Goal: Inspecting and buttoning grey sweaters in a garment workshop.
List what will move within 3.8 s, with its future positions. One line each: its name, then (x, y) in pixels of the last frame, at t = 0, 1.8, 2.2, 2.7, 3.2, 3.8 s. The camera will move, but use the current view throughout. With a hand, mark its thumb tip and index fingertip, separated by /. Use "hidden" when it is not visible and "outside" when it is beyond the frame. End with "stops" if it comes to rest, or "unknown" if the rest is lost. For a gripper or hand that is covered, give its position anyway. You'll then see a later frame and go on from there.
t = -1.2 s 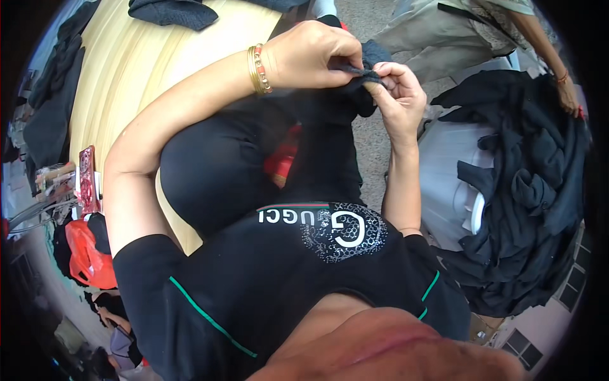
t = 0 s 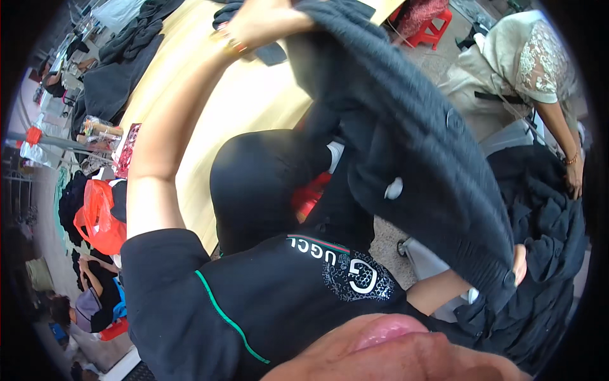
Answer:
dark grey buttoned sweater: (404, 143) (310, 91) (294, 110) (302, 97) (318, 94) (325, 85)
right hand: (521, 276)/(516, 283) (349, 61)/(385, 31) (305, 89)/(299, 75) (305, 74)/(321, 51) (299, 58)/(314, 49) (370, 44)/(368, 40)

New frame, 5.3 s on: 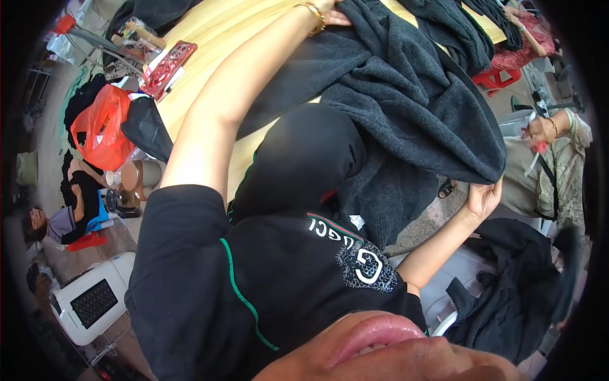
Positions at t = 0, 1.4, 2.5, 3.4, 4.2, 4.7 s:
dark grey buttoned sweater: (400, 110) (339, 59) (330, 57) (320, 56) (376, 145) (398, 107)
left hand: outside/(348, 6) (484, 131)/(477, 120) (488, 137)/(489, 117) (482, 132)/(486, 119) (462, 112)/(467, 103) (393, 98)/(382, 84)
right hand: (502, 177)/(502, 161) (473, 134)/(475, 119) (482, 127)/(489, 121) (479, 131)/(485, 123) (469, 127)/(479, 116) (468, 151)/(474, 142)

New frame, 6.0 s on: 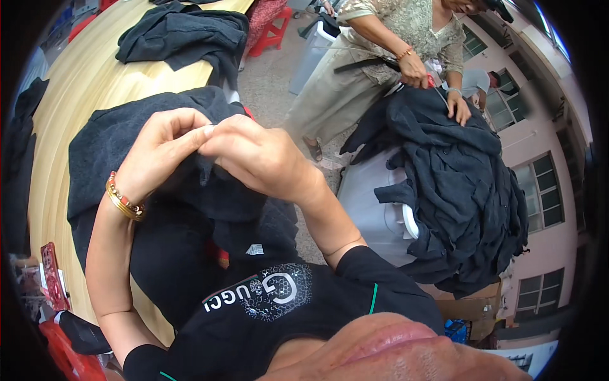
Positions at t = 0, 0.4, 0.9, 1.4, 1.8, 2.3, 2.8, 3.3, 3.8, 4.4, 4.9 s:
dark grey buttoned sweater: (205, 171) (203, 178) (206, 186) (214, 203) (218, 203) (201, 180) (183, 154) (195, 153) (196, 162) (203, 181) (205, 201)
left hand: (210, 131)/(211, 141) (208, 155)/(217, 145) (215, 154)/(214, 138) (213, 148)/(216, 131) (217, 149)/(217, 138) (201, 162)/(192, 149) (152, 170)/(154, 166) (116, 46)/(115, 42) (121, 129)/(123, 134) (232, 142)/(232, 148) (240, 136)/(236, 118)
right hand: (218, 158)/(203, 152) (227, 161)/(221, 156) (234, 155)/(226, 139) (231, 147)/(230, 122) (236, 148)/(237, 125) (258, 139)/(257, 116) (258, 226)/(243, 194) (279, 144)/(278, 127) (284, 151)/(277, 141) (228, 165)/(224, 159) (253, 136)/(249, 125)

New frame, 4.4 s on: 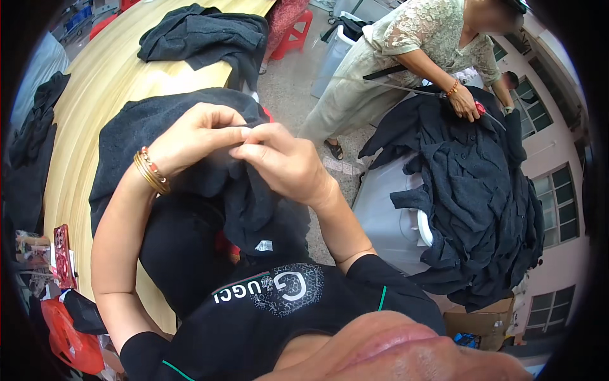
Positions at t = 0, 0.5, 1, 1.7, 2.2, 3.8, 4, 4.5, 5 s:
dark grey buttoned sweater: (219, 171) (224, 191) (208, 195) (184, 173) (204, 156) (194, 197) (214, 195) (220, 198) (228, 194)
left hand: (248, 135)/(249, 142) (258, 131)/(255, 115) (264, 130)/(268, 114) (261, 122)/(256, 115) (189, 183)/(179, 173) (247, 141)/(240, 143) (264, 142)/(257, 141) (290, 152)/(277, 126) (288, 148)/(282, 128)
right hand: (244, 157)/(240, 151) (271, 132)/(267, 121) (279, 129)/(281, 106) (272, 116)/(274, 101) (284, 179)/(279, 169) (249, 166)/(235, 158) (265, 161)/(255, 154) (293, 140)/(293, 130) (295, 143)/(293, 133)

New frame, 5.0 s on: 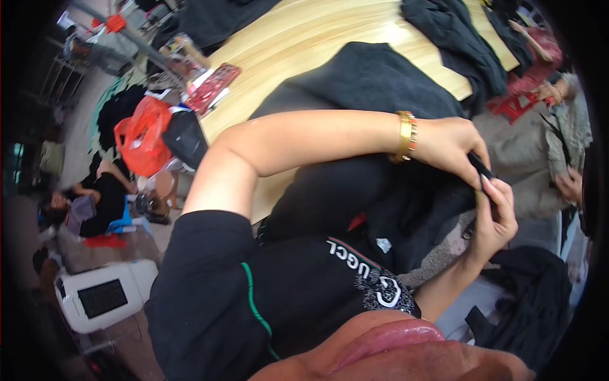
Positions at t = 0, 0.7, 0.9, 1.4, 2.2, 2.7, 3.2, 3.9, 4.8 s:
dark grey buttoned sweater: (400, 171) (437, 180) (434, 180) (431, 179) (421, 185) (402, 167) (412, 151) (403, 162) (403, 162)
dark grey buttoned sweater: (455, 43) (455, 43) (455, 43) (455, 43) (455, 43) (455, 43) (455, 43) (453, 49) (462, 63)
left hand: (473, 187)/(478, 168) (455, 173)/(464, 161) (450, 174)/(461, 160) (446, 171)/(452, 160) (457, 144)/(469, 144) (414, 141)/(421, 123) (431, 58)/(430, 53) (457, 94)/(474, 86) (461, 93)/(471, 79)
right hand: (476, 188)/(483, 180) (460, 182)/(472, 169) (458, 183)/(468, 171) (455, 181)/(467, 173) (461, 174)/(468, 172) (432, 148)/(448, 140) (475, 225)/(480, 213) (406, 180)/(409, 158) (407, 178)/(412, 158)

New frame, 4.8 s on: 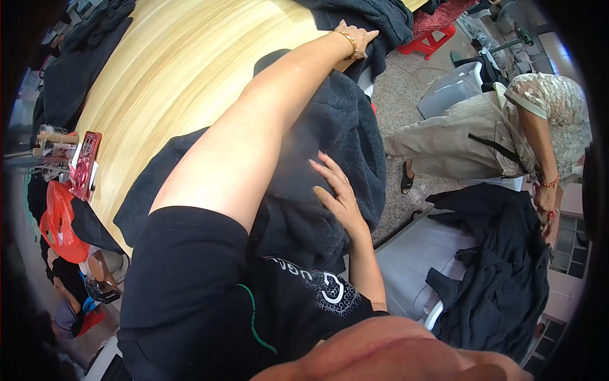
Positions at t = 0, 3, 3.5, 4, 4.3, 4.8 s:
dark grey buttoned sweater: (362, 19) (201, 87) (218, 74) (161, 148) (196, 106) (256, 151)
right hand: (313, 191)/(313, 164) (386, 47)/(383, 38) (431, 64)/(427, 65) (306, 115)/(293, 84) (293, 176)/(287, 152) (310, 140)/(301, 139)

